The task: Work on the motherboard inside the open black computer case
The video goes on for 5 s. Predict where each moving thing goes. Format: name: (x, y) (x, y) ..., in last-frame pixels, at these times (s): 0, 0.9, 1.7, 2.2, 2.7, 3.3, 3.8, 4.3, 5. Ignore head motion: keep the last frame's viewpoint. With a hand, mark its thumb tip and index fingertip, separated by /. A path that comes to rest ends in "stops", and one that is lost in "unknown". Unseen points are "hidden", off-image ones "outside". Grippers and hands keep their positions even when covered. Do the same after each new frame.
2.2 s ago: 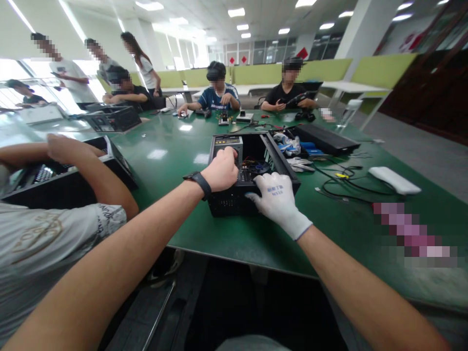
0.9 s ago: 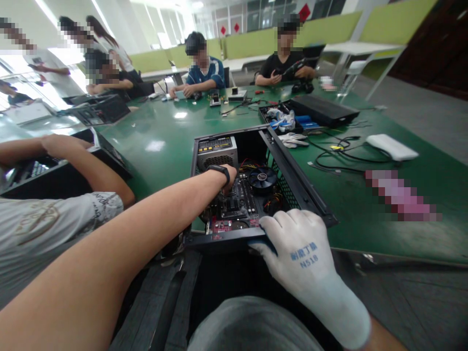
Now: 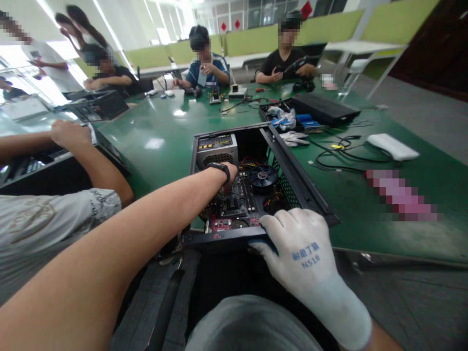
open black computer case: (250, 189) (250, 189) (250, 189) (250, 189) (250, 189) (240, 153) (231, 123) (231, 127) (245, 169)
left hand: (224, 196)/(229, 183) (224, 197)/(230, 183) (226, 196)/(229, 183) (229, 194)/(230, 183) (245, 176)/(236, 179) (220, 122)/(220, 142) (212, 137)/(209, 154) (200, 142)/(202, 146) (231, 168)/(230, 161)
right hand: (256, 239)/(264, 227) (254, 239)/(264, 226) (255, 240)/(265, 227) (255, 239)/(265, 226) (255, 239)/(266, 227) (241, 175)/(252, 166) (228, 133)/(238, 124) (229, 139)/(238, 132) (247, 201)/(258, 192)

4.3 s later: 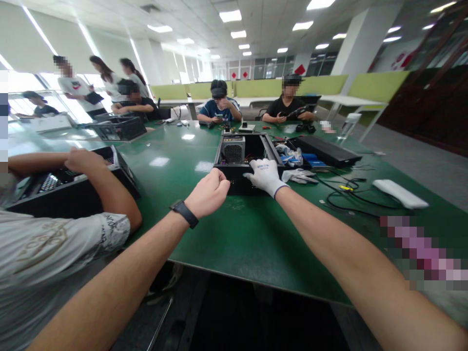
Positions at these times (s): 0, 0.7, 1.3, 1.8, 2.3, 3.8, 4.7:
open black computer case: (247, 163) (266, 210) (274, 227) stops
left hand: (224, 180)/(225, 183) (249, 205)/(247, 197) (238, 225)/(241, 213) stops
right hand: (245, 174)/(253, 167) (268, 245)/(279, 235) (278, 281)/(286, 268) (277, 282)/(286, 269) (277, 282)/(287, 267) stops

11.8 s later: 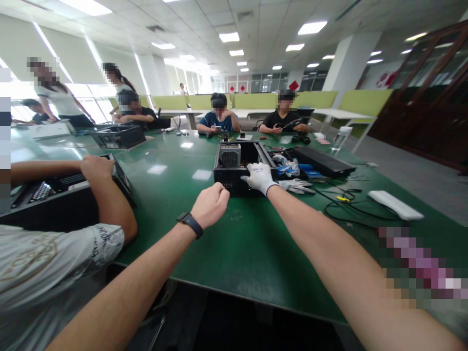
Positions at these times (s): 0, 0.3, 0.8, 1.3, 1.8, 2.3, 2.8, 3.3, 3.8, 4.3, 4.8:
open black computer case: (243, 169) (247, 179) (261, 221) (273, 242) stops
left hand: (224, 189)/(225, 197) (228, 178)/(228, 181) (252, 209)/(245, 198) (243, 238)/(243, 226) (240, 240)/(242, 225) (241, 241)/(242, 223) (238, 240)/(241, 224) (239, 240)/(241, 225) stops
right hand: (242, 177)/(250, 170) (244, 192)/(252, 184) (264, 257)/(273, 245) (281, 307)/(289, 293) stops

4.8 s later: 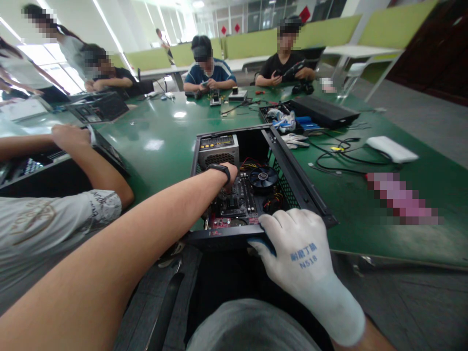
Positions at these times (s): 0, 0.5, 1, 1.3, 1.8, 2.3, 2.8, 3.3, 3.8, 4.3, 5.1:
open black computer case: (252, 188) (252, 188) (251, 188) (246, 181) (232, 133) (229, 125) (235, 140) (245, 181) (248, 187) stops
left hand: (226, 195)/(229, 184) (230, 196)/(230, 183) (245, 173)/(237, 175) (239, 137)/(236, 147) (216, 141)/(215, 151) (215, 161)/(212, 170) (217, 138)/(217, 143) (230, 170)/(231, 160) (224, 191)/(228, 183) (225, 196)/(228, 184) (224, 196)/(227, 181)
right hand: (255, 238)/(263, 225) (256, 238)/(263, 226) (256, 237)/(264, 227) (250, 216)/(259, 204) (232, 146)/(241, 137) (229, 133)/(237, 125) (234, 158)/(243, 149) (252, 220)/(258, 209) (255, 236)/(261, 224) stops

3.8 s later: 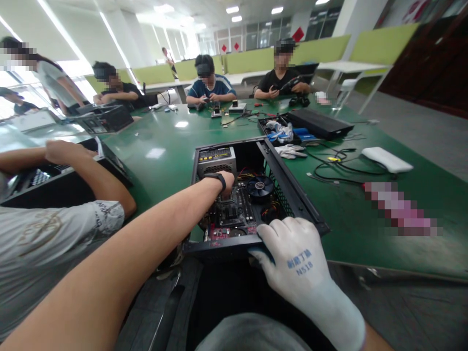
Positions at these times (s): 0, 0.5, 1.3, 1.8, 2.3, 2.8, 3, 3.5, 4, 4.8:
open black computer case: (248, 198) (248, 198) (247, 198) (248, 198) (247, 198) (247, 197) (247, 198) (247, 198) (247, 198) (231, 144)
left hand: (225, 201)/(228, 193) (225, 206)/(228, 194) (225, 206)/(227, 191) (225, 205)/(227, 191) (224, 206)/(227, 190) (228, 207)/(229, 192) (228, 207)/(230, 194) (233, 204)/(230, 195) (248, 177)/(237, 180) (220, 147)/(224, 155)
right hand: (255, 247)/(261, 235) (255, 247)/(261, 236) (255, 247)/(262, 236) (255, 247)/(261, 235) (255, 249)/(263, 237) (255, 247)/(262, 237) (255, 247)/(261, 236) (254, 247)/(261, 236) (256, 244)/(262, 234) (233, 155)/(241, 147)

